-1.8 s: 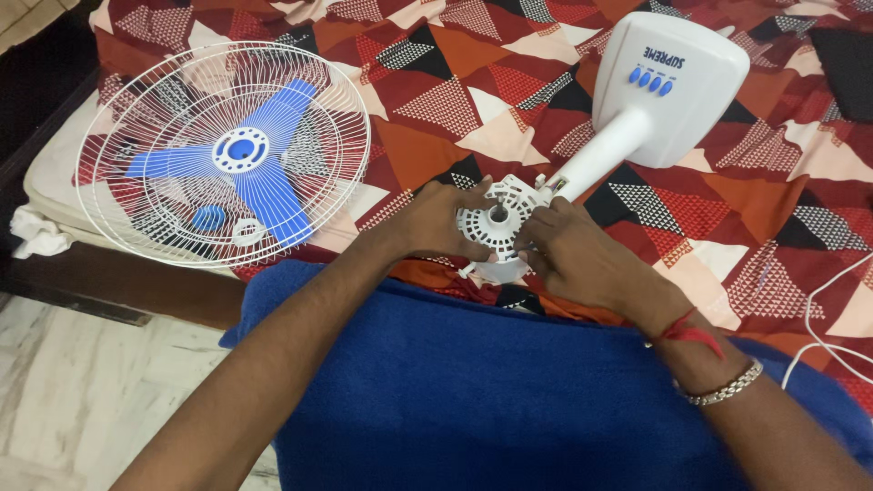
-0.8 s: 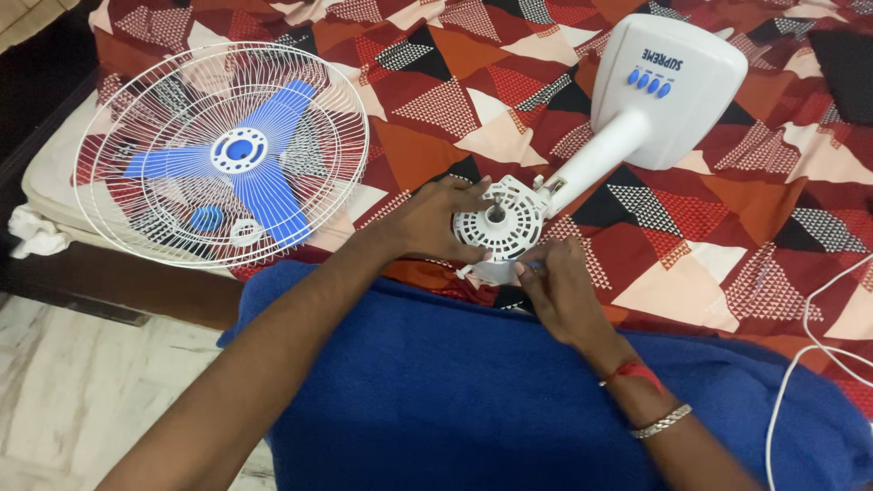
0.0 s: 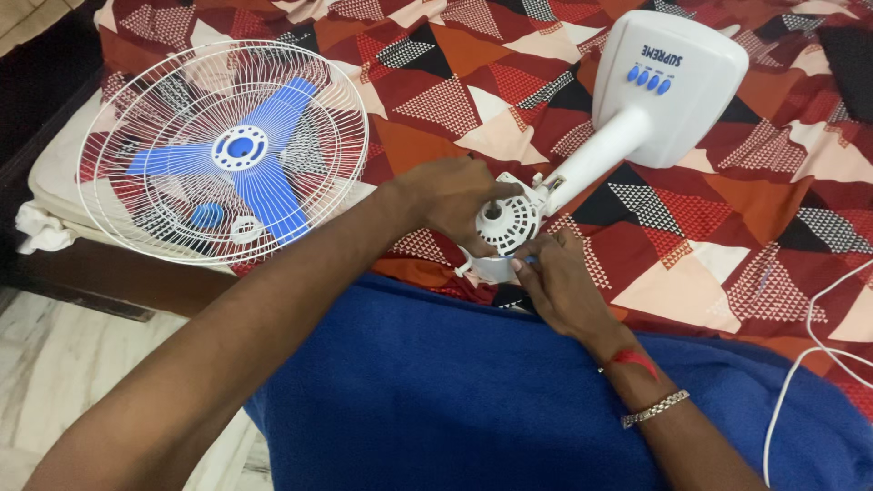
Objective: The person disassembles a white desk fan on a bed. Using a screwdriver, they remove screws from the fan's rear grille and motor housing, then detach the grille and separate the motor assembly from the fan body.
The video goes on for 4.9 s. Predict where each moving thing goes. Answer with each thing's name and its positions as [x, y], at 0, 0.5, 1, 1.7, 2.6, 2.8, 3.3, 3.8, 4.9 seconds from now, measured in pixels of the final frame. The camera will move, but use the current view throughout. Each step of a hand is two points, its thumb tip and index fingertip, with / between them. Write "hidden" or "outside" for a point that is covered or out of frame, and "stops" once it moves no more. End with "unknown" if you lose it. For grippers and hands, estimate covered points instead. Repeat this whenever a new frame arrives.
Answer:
small blue screwdriver: [528, 259] [522, 254] [523, 251] [540, 251] [504, 260] [500, 262] [501, 264] [504, 269] hidden
left hand: [486, 252]/[519, 197] [480, 264]/[507, 201] [486, 264]/[496, 229] [482, 259]/[522, 190] [475, 250]/[510, 199] [477, 249]/[513, 194] [477, 251]/[500, 202] [478, 253]/[527, 181] [476, 250]/[535, 184]
right hand: [515, 266]/[519, 258] [514, 262]/[519, 253] [517, 264]/[521, 251] [553, 259]/[547, 251] [515, 271]/[521, 279] [510, 272]/[512, 285] [511, 271]/[505, 288] [514, 274]/[511, 277] [502, 259]/[527, 266]

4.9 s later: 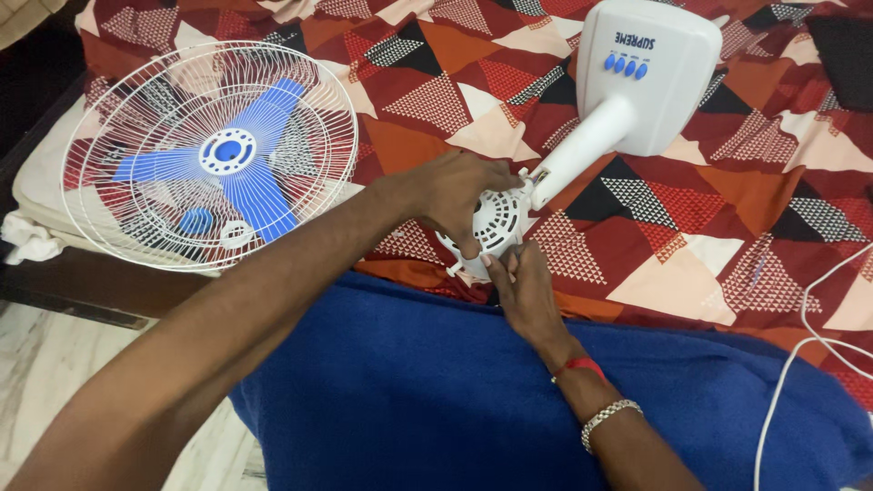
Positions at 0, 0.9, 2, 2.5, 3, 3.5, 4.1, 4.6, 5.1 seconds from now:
right hand: [488, 260]/[514, 267] [524, 255]/[507, 277] [481, 266]/[473, 274] [488, 269]/[478, 278] [490, 276]/[480, 281] [478, 277]/[462, 281] [482, 271]/[467, 271] [479, 281]/[464, 267] [489, 285]/[477, 279]

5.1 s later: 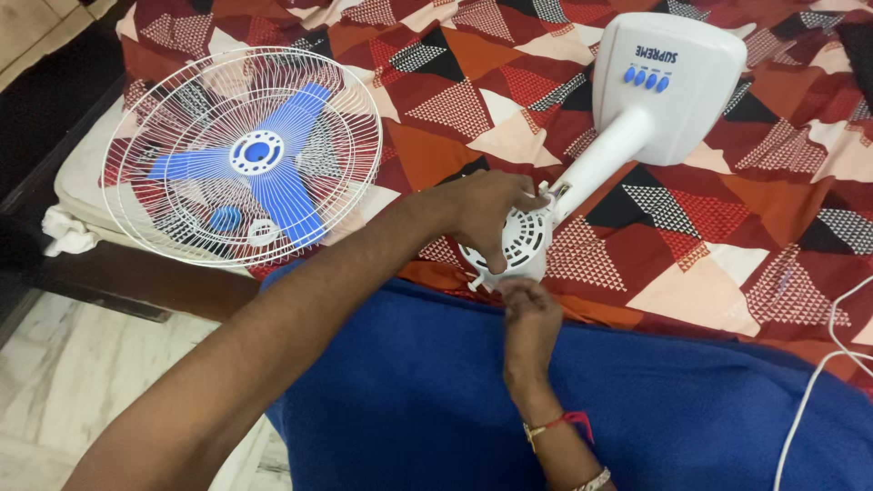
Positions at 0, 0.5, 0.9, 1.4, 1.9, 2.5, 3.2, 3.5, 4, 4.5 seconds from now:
round white slotted motor cover: [517, 236] [521, 239] [520, 240] [518, 242] [506, 233] [500, 229] [513, 226] [517, 229] [522, 236] [519, 236]
small blue screwdriver: hidden hidden hidden hidden [556, 278] [537, 249] [548, 258] [557, 267] [571, 282] [578, 284]
left hand: [488, 272]/[541, 203] [494, 275]/[541, 205] [492, 275]/[541, 208] [487, 281]/[537, 209] [494, 274]/[520, 194] [517, 280]/[482, 210] [525, 280]/[483, 195] [529, 284]/[483, 197] [547, 281]/[480, 195] [541, 279]/[480, 220]
right hand: [511, 290]/[499, 284] [517, 261]/[516, 269] [520, 262]/[524, 278] [507, 284]/[517, 275] [517, 280]/[538, 263] [539, 263]/[537, 241] [524, 280]/[526, 237] [543, 265]/[536, 250] [556, 271]/[536, 284] [563, 271]/[542, 287]

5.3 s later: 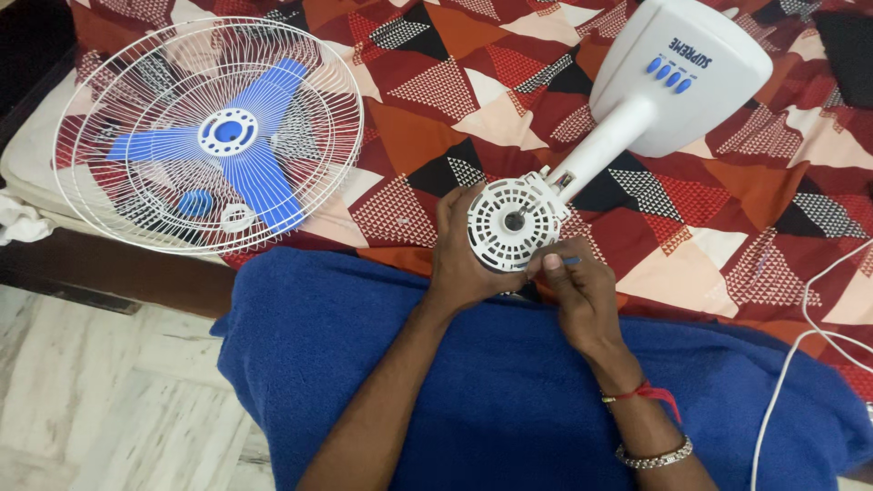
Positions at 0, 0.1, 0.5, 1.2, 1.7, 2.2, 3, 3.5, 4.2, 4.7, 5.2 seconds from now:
small blue screwdriver: [570, 261] [570, 261] [571, 264] [554, 265] [545, 271] [550, 268] [550, 276] [558, 277] [632, 209] [617, 206] [603, 204]
left hand: [538, 267]/[483, 184] [538, 265]/[480, 184] [539, 267]/[479, 183] [539, 280]/[476, 181] [535, 279]/[483, 176] [531, 268]/[481, 216] [521, 268]/[494, 233] [528, 265]/[491, 210] [536, 272]/[480, 183] stops
right hand: [551, 253]/[532, 269] [550, 253]/[533, 270] [552, 256]/[534, 269] [554, 257]/[541, 256] [554, 259]/[535, 265] [551, 258]/[551, 247] [545, 270]/[547, 258] [535, 268]/[548, 277] [638, 208]/[643, 217] [565, 214]/[555, 199] [585, 196]/[559, 196]

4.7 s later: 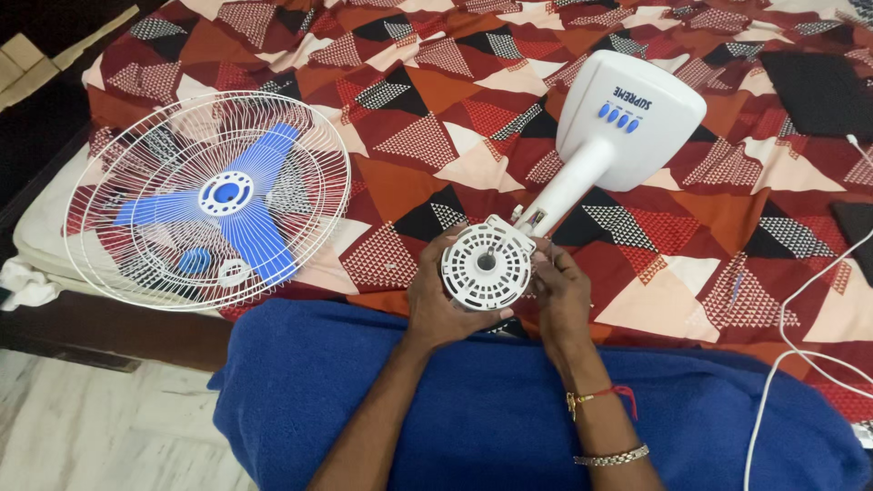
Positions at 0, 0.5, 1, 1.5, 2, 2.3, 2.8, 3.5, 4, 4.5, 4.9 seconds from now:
white desk fan body: [570, 183] [570, 184] [572, 182] [572, 183] [585, 165] [576, 179] stops
round white slotted motor cover: [487, 266] [488, 264] [487, 260] [481, 260] [468, 178] [425, 203] [362, 172] [401, 169] [399, 155] stops
small blue screwdriver: [577, 244] [567, 242] [535, 233] [518, 273] [548, 199] [543, 209] [538, 223] [510, 269] [512, 269] [537, 261] [583, 233]
left hand: [511, 312]/[451, 234] [510, 312]/[447, 231] [517, 311]/[441, 224] [521, 310]/[443, 218] [492, 293]/[413, 193] [461, 266]/[379, 182] [391, 195]/[311, 152] [416, 200]/[381, 154] [419, 187]/[367, 139] [411, 204]/[421, 205] [462, 244]/[438, 217]
right hand: [536, 253]/[526, 239] [550, 236]/[528, 237] [519, 298]/[535, 244] [495, 278]/[495, 248] [501, 179]/[533, 174] [457, 207]/[480, 214] [498, 197]/[521, 214] [475, 262]/[480, 239] [476, 265]/[481, 245] [488, 262]/[500, 231] [550, 256]/[566, 215]

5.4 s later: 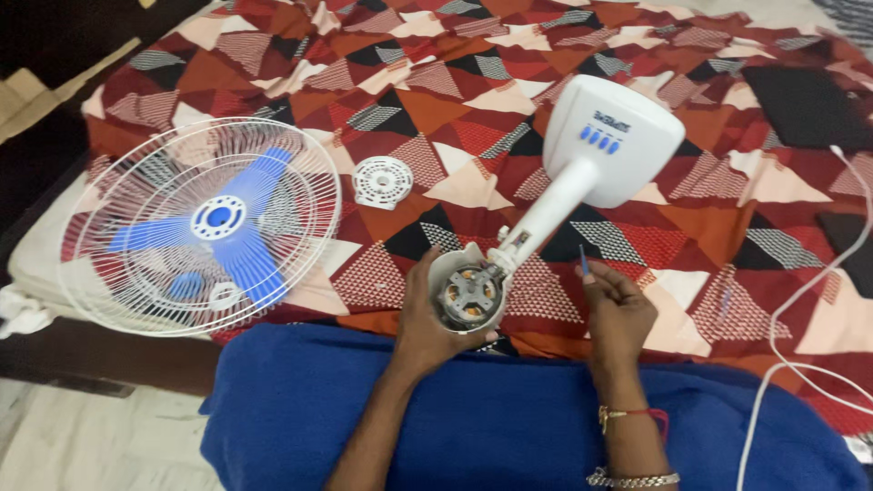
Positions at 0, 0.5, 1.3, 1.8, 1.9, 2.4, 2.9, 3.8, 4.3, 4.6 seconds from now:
white desk fan body: [551, 206] [554, 204] [557, 203] [558, 203] [556, 203] [551, 204] [552, 203] [551, 194] [531, 219] [533, 214]
small blue screwdriver: [584, 262] [702, 279] [711, 301] stops
left hand: [495, 337]/[434, 250] [496, 329]/[429, 248] [497, 331]/[430, 246] [502, 330]/[429, 246] [500, 334]/[425, 246] [474, 340]/[460, 254] [477, 331]/[454, 270] [473, 316]/[445, 259] [497, 231]/[417, 66] [591, 177]/outside
right hand: [588, 277]/[590, 265] [704, 291]/[710, 285] [691, 261]/[718, 265] [512, 270]/[529, 252] [491, 283]/[507, 252] [509, 277]/[513, 269] [518, 275]/[530, 259] [523, 257]/[502, 211] [483, 252]/[499, 216] [472, 257]/[502, 219]

